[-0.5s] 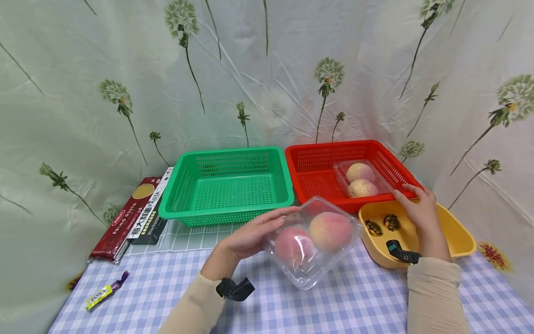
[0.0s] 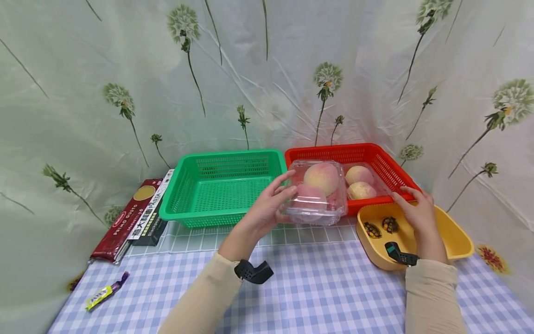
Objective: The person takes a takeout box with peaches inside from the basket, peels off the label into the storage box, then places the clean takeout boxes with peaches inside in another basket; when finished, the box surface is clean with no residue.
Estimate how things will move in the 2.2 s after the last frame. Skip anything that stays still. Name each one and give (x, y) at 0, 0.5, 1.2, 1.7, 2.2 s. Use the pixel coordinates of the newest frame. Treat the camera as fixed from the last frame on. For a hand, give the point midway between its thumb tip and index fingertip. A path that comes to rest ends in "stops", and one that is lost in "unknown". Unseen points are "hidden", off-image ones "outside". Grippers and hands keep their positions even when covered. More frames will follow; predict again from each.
clear plastic box with two peaches: (315, 192) (324, 174) (327, 182) stops
left hand: (293, 179) (314, 160) (323, 180) (321, 176) (319, 194)
right hand: (399, 190) (399, 189) (399, 190) (400, 190) (391, 179)

